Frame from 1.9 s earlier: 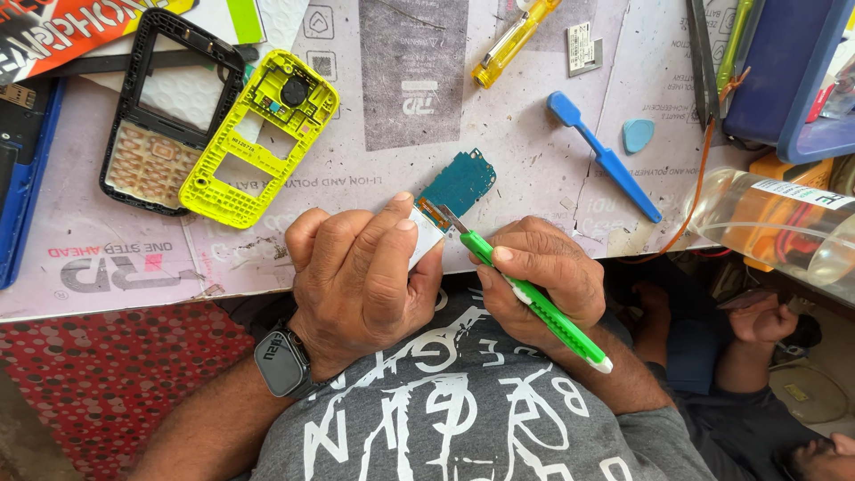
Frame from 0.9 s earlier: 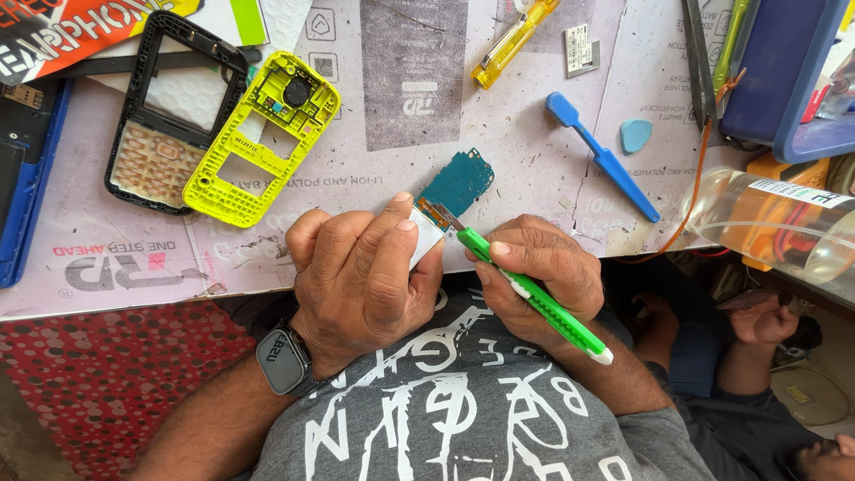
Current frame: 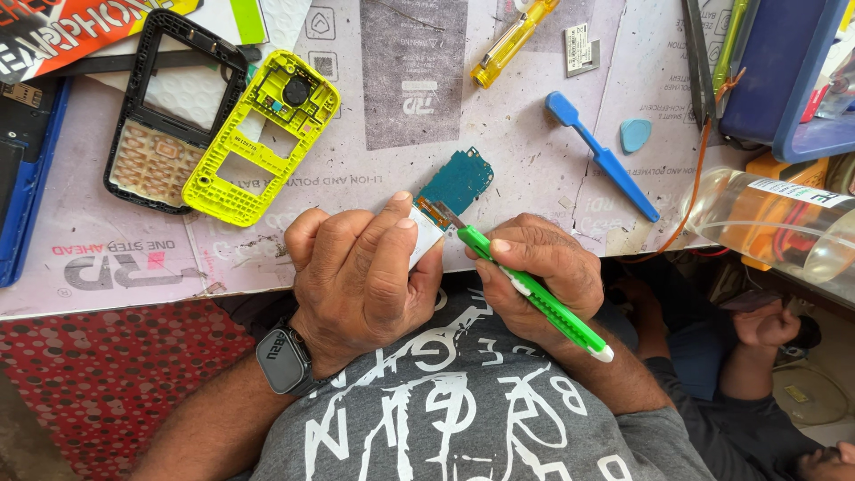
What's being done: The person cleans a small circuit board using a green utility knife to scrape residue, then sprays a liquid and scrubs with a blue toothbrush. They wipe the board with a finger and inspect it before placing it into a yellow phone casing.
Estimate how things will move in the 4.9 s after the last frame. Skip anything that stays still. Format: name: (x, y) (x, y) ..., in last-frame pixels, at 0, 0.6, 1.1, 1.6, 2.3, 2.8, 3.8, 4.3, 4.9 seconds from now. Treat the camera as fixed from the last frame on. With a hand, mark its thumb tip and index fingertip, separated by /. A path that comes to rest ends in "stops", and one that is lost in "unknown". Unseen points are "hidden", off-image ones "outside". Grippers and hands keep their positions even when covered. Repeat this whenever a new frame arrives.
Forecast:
green utility knife: (529, 287) (527, 289) (527, 288) (536, 288) (540, 296) (502, 367) (510, 300) stops
teal circuit board with white display: (434, 207) (434, 209) (435, 210) (436, 211) (438, 214) (425, 313) (422, 210) (424, 216) (426, 218)
left hand: (439, 234)/(408, 227) (443, 237)/(407, 227) (444, 238)/(409, 224) (439, 232)/(409, 222) (432, 234)/(412, 227) (426, 331)/(403, 312) (416, 226)/(396, 213) (418, 232)/(399, 225) (418, 234)/(398, 226)
right hand: (484, 260)/(499, 244) (479, 260)/(499, 246) (475, 261)/(498, 247) (483, 259)/(503, 249) (487, 269)/(511, 259) (462, 351)/(471, 339) (479, 278)/(500, 273) (479, 283)/(496, 275) (477, 285)/(494, 277)

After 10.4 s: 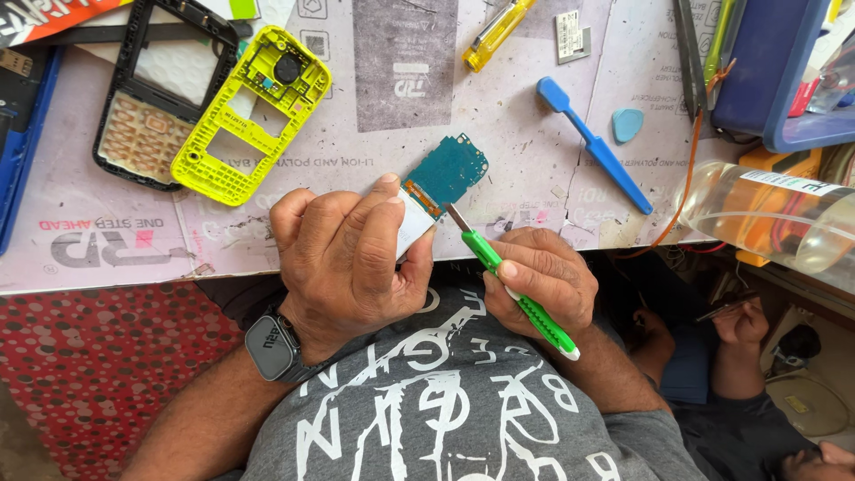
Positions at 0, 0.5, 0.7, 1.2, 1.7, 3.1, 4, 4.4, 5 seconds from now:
green utility knife: (516, 287) (510, 285) (510, 282) (505, 283) (505, 280) (501, 281) stops
right hand: (484, 265)/(505, 258) (480, 266)/(501, 256) (480, 266)/(501, 256) (474, 265)/(492, 255) (475, 263)/(494, 255) (468, 262)/(489, 254) stops

